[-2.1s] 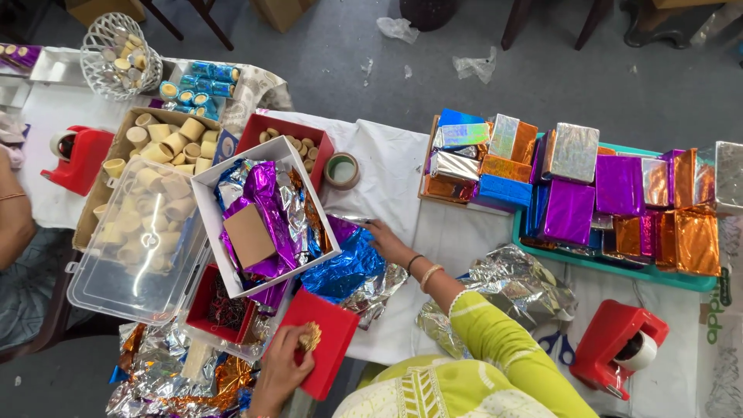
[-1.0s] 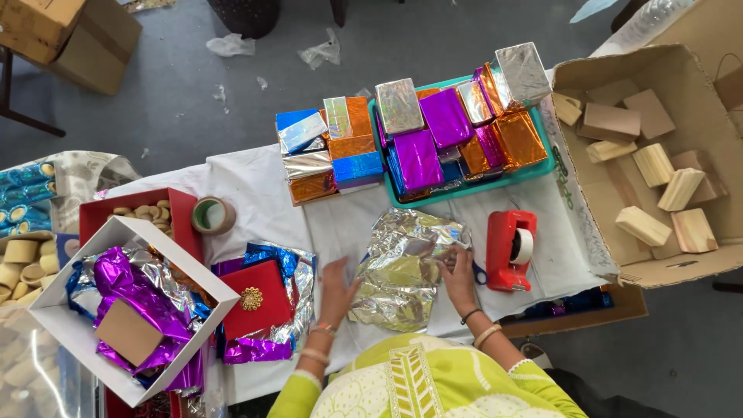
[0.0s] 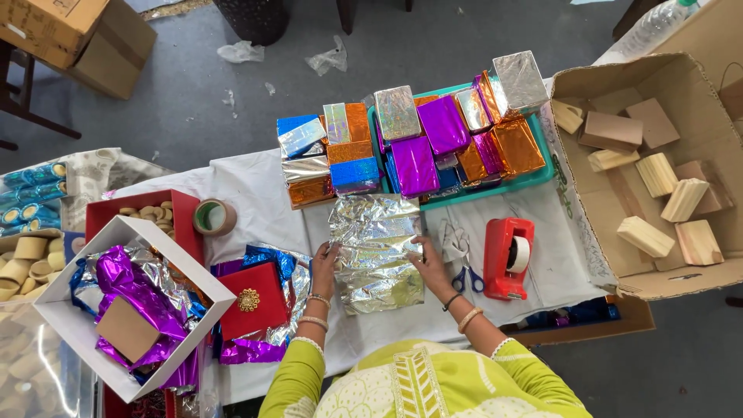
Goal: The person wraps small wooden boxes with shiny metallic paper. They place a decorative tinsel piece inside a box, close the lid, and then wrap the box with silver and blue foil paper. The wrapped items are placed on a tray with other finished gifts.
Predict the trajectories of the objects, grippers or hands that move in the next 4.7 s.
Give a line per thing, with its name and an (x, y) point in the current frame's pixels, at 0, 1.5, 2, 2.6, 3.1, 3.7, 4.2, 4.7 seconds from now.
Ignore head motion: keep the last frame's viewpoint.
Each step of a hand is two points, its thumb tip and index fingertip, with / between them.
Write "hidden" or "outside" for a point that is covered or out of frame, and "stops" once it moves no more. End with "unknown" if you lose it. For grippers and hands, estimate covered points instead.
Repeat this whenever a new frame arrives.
silver and blue foil sheet: (376, 252) (362, 262) (368, 262) (366, 252) (365, 249) (368, 241) stops
small wooden box with pale patch: hidden (415, 248) (407, 245) (364, 258) (366, 259) (373, 248) hidden hidden
left hand: (336, 246)/(337, 243) (345, 284)/(328, 260) (352, 283)/(334, 255) (353, 285)/(333, 256) (350, 315)/(350, 293) (349, 255)/(345, 255) stops
right hand: (407, 255)/(414, 241) (414, 270)/(411, 228) (413, 275)/(427, 227) (384, 275)/(373, 236) (385, 274)/(370, 238) (400, 259)/(394, 241) (390, 245)/(395, 243) (389, 241)/(393, 238)

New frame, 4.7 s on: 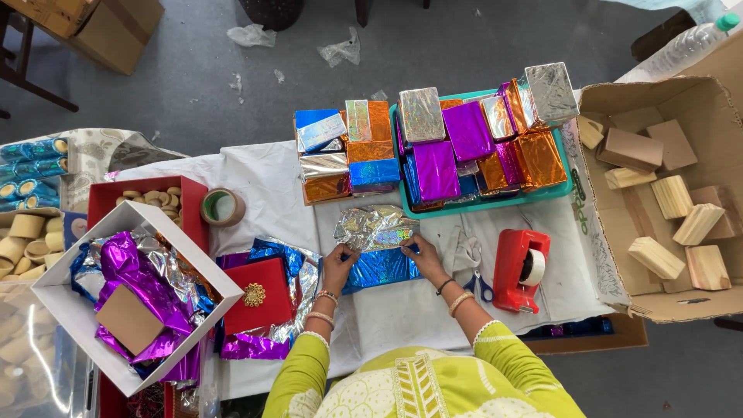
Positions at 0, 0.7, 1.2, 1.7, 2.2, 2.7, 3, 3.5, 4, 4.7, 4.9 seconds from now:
left hand: (358, 254)/(353, 256) (358, 251)/(354, 251) (388, 296)/(380, 256) (379, 294)/(378, 252) (340, 257)/(350, 241) (378, 280)/(371, 252) (379, 296)/(373, 254) (372, 299)/(370, 255) stops
right hand: (401, 248)/(405, 246) (406, 244)/(409, 233) (409, 246)/(407, 233) (390, 294)/(380, 250) (393, 291)/(382, 253) (395, 291)/(385, 252) (394, 294)/(387, 252) (394, 296)/(389, 252) (425, 292)/(431, 257) (530, 298)/(533, 300) (530, 301)/(530, 301)

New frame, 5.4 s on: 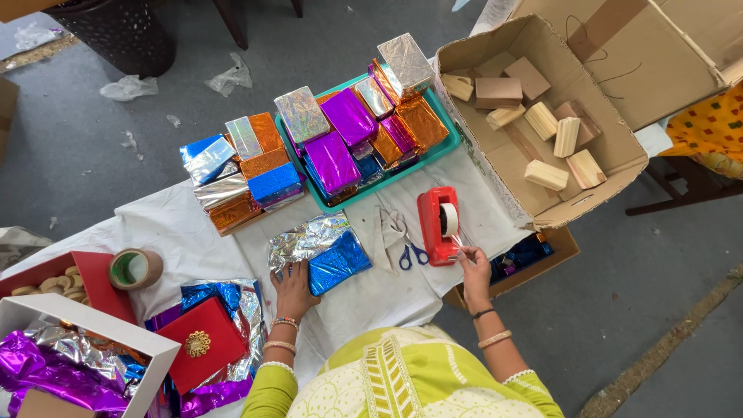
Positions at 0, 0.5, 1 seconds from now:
strip of clear tape: (460, 243) (459, 258) (459, 270)
right hand: (459, 251)/(461, 249) (462, 260)/(473, 256) (460, 267)/(464, 265)

